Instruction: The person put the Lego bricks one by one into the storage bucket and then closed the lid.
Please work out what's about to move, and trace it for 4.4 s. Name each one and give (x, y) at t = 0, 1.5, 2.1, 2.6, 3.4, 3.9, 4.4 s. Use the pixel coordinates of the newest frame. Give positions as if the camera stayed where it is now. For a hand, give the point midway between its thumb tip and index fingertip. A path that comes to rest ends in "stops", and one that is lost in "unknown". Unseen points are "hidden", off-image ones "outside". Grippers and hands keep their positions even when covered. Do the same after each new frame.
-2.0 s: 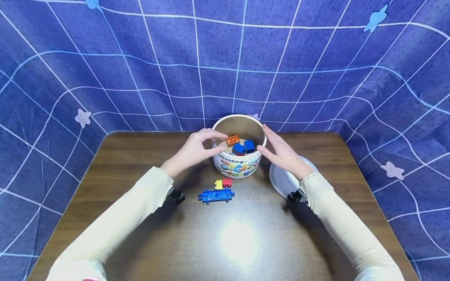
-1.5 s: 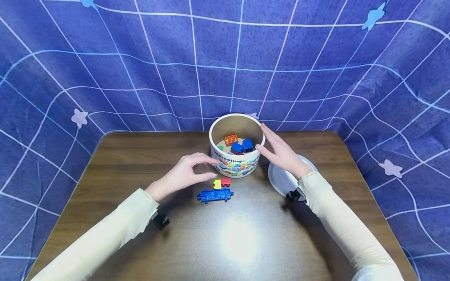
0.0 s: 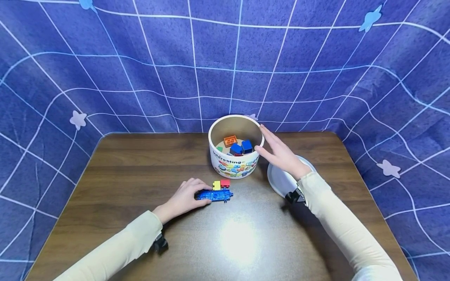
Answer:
long blue Lego chassis piece: (214, 195) (213, 195) (217, 171) (226, 136) (226, 142) stops
left hand: (207, 196) (206, 195) (209, 173) (218, 139) (222, 125) (213, 132) (208, 155)

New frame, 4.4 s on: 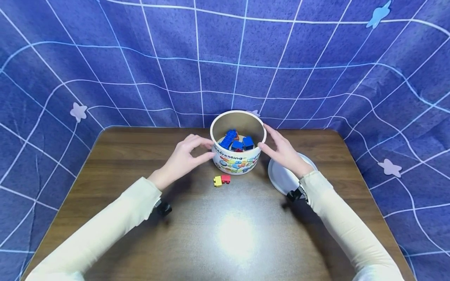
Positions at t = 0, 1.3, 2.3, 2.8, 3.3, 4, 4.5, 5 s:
small yellow Lego brick: (218, 181) (217, 180) (219, 182) (220, 181) (222, 161) (231, 129) (233, 114) (233, 145)
left hand: (210, 150) (216, 181) (216, 184) (217, 182) (218, 163) (227, 130) (230, 116) (230, 117)

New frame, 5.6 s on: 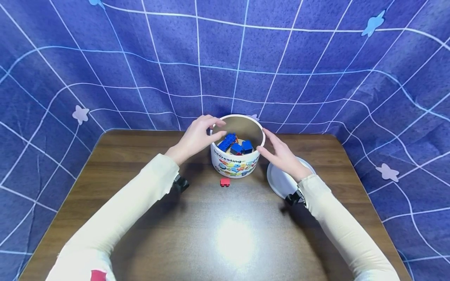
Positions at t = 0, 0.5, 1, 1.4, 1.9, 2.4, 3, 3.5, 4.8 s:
small red Lego brick: (225, 183) (225, 183) (225, 183) (225, 183) (226, 182) (224, 182) (225, 183) (230, 186) (226, 114)
left hand: (221, 130) (218, 152) (221, 178) (222, 183) (222, 183) (220, 184) (221, 186) (226, 187) (221, 116)

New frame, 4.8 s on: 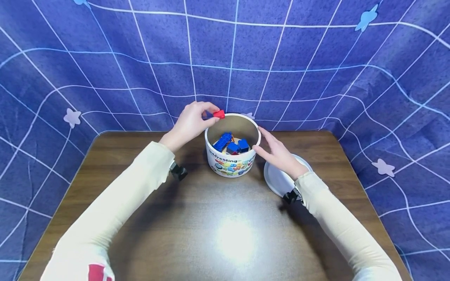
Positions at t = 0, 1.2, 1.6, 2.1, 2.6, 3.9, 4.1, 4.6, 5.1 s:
left hand: (215, 116) (222, 122) (220, 128) (230, 148) (247, 179) (259, 181) (259, 180) (262, 180) (263, 180)
right hand: (251, 137) (251, 137) (251, 137) (259, 142) (278, 153) (304, 165) (304, 165) (306, 165) (307, 163)

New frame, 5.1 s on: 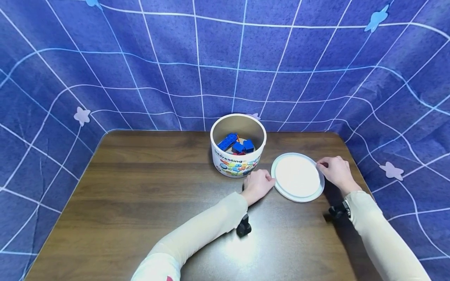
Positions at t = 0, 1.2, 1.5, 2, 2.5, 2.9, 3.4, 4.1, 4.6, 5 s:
round white bucket lid: (297, 177) (299, 168) (298, 160) (290, 141) (273, 120) (265, 107) (252, 101) (241, 110) (238, 121) (238, 129)
left hand: (268, 180) (271, 169) (269, 161) (258, 140) (238, 118) (228, 107) (218, 101) (208, 108) (205, 118) (206, 125)
right hand: (313, 164) (317, 157) (316, 149) (315, 133) (301, 117) (292, 104) (281, 103) (268, 112) (265, 121) (263, 130)

